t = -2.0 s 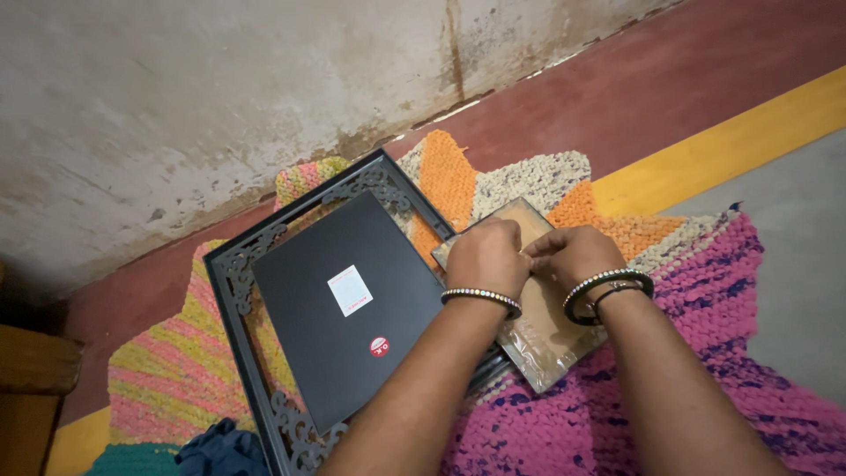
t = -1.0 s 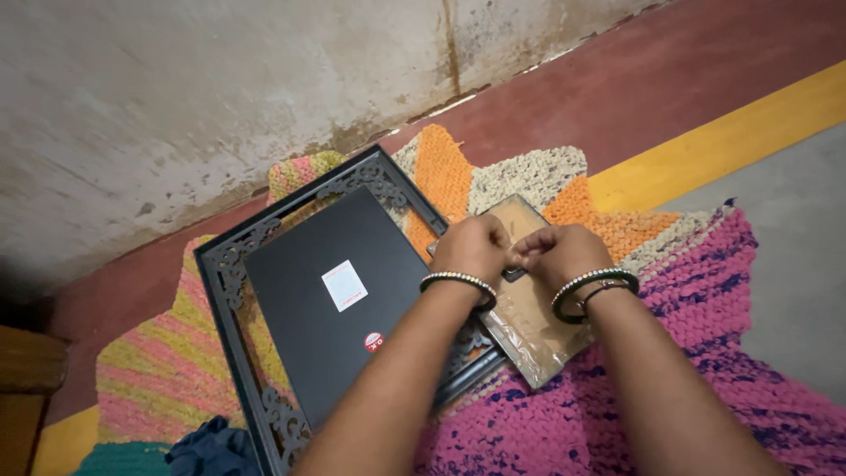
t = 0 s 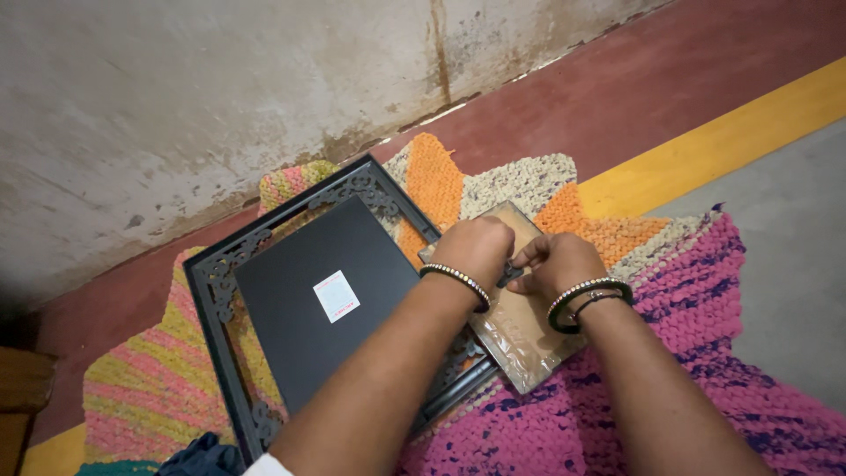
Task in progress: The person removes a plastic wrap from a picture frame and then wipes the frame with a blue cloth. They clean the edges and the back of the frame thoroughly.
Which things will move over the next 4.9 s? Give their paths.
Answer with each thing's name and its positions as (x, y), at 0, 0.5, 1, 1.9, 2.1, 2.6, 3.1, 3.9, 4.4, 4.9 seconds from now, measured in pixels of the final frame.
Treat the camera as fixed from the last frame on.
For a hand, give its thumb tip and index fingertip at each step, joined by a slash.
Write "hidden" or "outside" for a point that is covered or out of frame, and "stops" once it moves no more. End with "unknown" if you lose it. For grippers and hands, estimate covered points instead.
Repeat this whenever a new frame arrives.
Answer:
small cardboard-backed picture frame: (518, 292) (519, 292) (526, 284) stops
left hand: (498, 255)/(504, 253) (489, 276)/(503, 257) (515, 262)/(510, 255) (503, 248)/(502, 239) (497, 242)/(499, 236) (503, 252)/(500, 243) (513, 244)/(505, 243) (513, 252)/(502, 242) (518, 250)/(507, 232) (504, 225)/(494, 224)
right hand: (514, 289)/(522, 268) (510, 293)/(527, 266) (510, 274)/(527, 264) (492, 266)/(523, 258) (495, 259)/(515, 252) (492, 259)/(512, 259) (503, 260)/(516, 255) (512, 252)/(516, 250) (504, 256)/(521, 246) (510, 252)/(519, 254)

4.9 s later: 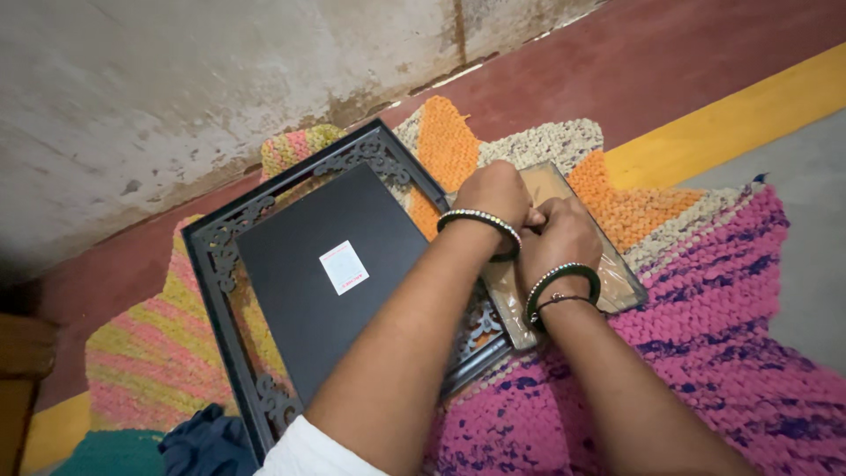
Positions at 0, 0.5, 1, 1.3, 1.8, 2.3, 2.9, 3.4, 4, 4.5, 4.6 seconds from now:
small cardboard-backed picture frame: (543, 251) (549, 241) (561, 218) (564, 197) (566, 203) (559, 196) stops
blue cloth: (208, 444) (208, 444) (208, 444) (208, 444) (208, 444) (208, 444) outside outside outside outside outside
left hand: (522, 193)/(511, 192) (544, 210)/(531, 194) (544, 176)/(543, 156) (546, 163)/(545, 149) (537, 162)/(530, 158) (394, 219)/(393, 210) (245, 408)/(216, 348) (213, 412)/(225, 379) (334, 448)/(343, 403) (402, 413)/(416, 388) (398, 402)/(406, 377)
right hand: (527, 221)/(537, 224) (540, 209)/(545, 208) (543, 201)/(552, 186) (559, 200)/(559, 176) (538, 216)/(557, 188) (471, 212)/(490, 178) (379, 391)/(370, 328) (465, 327)/(472, 270) (495, 306)/(484, 264) (510, 303)/(493, 276) (509, 306)/(490, 281)

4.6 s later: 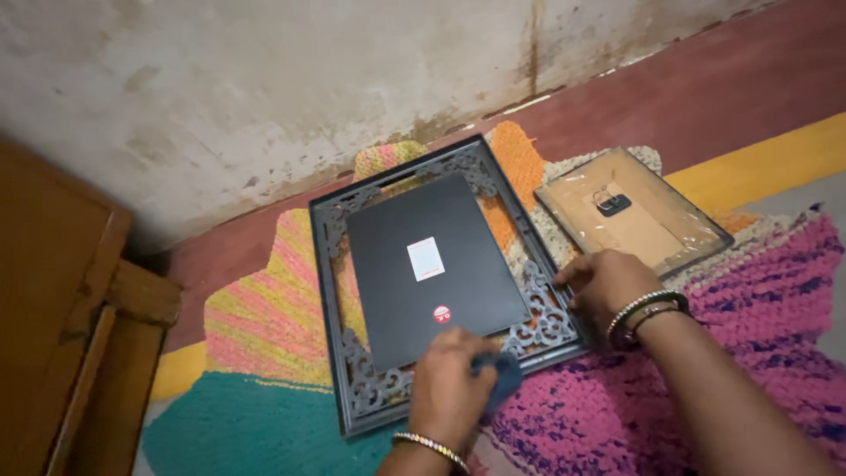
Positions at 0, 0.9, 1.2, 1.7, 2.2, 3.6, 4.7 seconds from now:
blue cloth: (500, 378) (534, 346) (530, 334) (493, 363) (479, 346) (465, 314) (453, 306)
left hand: (488, 368)/(495, 348) (593, 346)/(587, 345) (560, 378)/(573, 351) (493, 390)/(522, 371) (523, 365)/(544, 360) (524, 361)/(534, 361) (519, 354)/(515, 352)
right hand: (579, 306)/(562, 283) (573, 304)/(558, 278) (569, 302)/(558, 277) (572, 298)/(559, 277) (570, 299)/(557, 275) (568, 294)/(559, 272) (569, 290)/(557, 273)

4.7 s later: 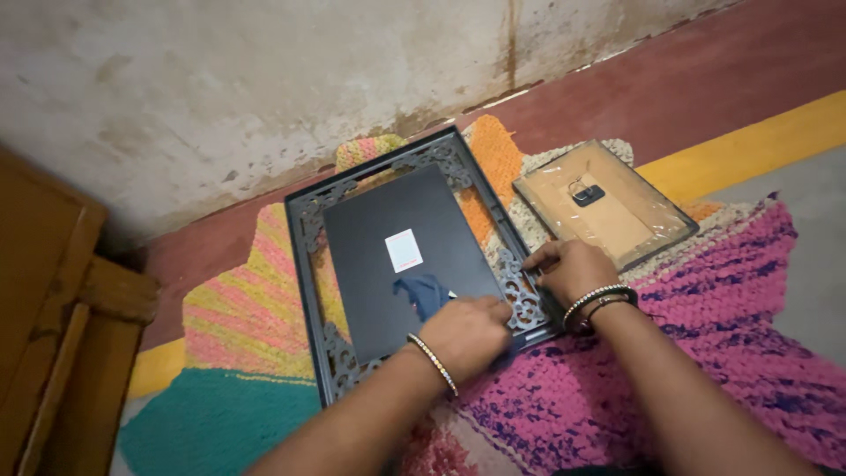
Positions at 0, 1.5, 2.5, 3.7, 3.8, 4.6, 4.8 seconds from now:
blue cloth: (431, 301) (461, 325) (449, 307) (435, 342) (435, 338) (434, 343) (429, 331)
left hand: (493, 346)/(490, 344) (445, 322)/(460, 315) (514, 279)/(513, 277) (504, 377)/(503, 364) (504, 378)/(506, 366) (506, 361)/(504, 360) (508, 306)/(501, 309)
right hand: (543, 284)/(531, 267) (540, 291)/(542, 247) (535, 275)/(522, 267) (510, 296)/(512, 261) (511, 297)/(514, 259) (511, 296)/(511, 262) (516, 291)/(512, 262)

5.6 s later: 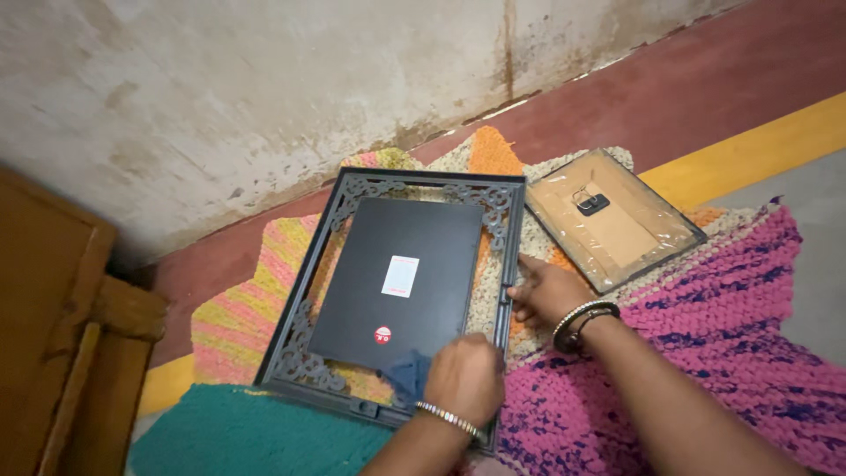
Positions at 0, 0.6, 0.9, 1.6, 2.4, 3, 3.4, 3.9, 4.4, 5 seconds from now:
blue cloth: (410, 376) (424, 327) (417, 314) (424, 324) (419, 340) (425, 316) (418, 369) (421, 352) (422, 314) (490, 336)
left hand: (492, 366)/(493, 367) (509, 324)/(505, 318) (496, 303)/(497, 301) (508, 312)/(505, 313) (498, 349)/(503, 347) (508, 299)/(505, 297) (497, 376)/(495, 380) (501, 334)/(498, 341) (505, 297)/(503, 298) (486, 337)/(485, 325)
right hand: (511, 291)/(519, 256) (513, 288)/(515, 257) (506, 290)/(512, 258) (509, 288)/(513, 257) (508, 280)/(510, 257) (509, 283)/(506, 260) (506, 280)/(507, 255) (505, 281)/(505, 256) (510, 281)/(509, 260) (498, 274)/(491, 273)

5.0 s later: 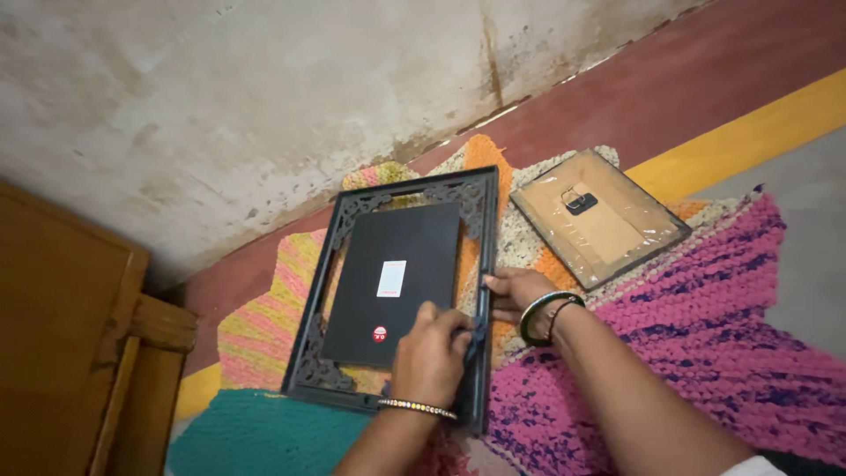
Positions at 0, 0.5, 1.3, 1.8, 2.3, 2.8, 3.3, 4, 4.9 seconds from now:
blue cloth: (473, 336) (415, 360) (387, 347) (447, 348) (434, 373) (463, 364) (459, 359) (492, 357) (489, 381)
left hand: (469, 337)/(468, 326) (494, 385)/(488, 378) (468, 343)/(473, 329) (432, 337)/(441, 312) (436, 410)/(420, 369) (481, 412)/(468, 378) (500, 416)/(516, 367) (508, 428)/(512, 394) (475, 401)/(478, 374)
right hand: (488, 278)/(482, 276) (477, 269)/(470, 272) (467, 256)/(460, 254) (471, 247)/(461, 255) (477, 244)/(470, 249) (497, 217)/(473, 230) (495, 219)/(477, 233) (495, 225)/(478, 234) (486, 224)/(476, 233)

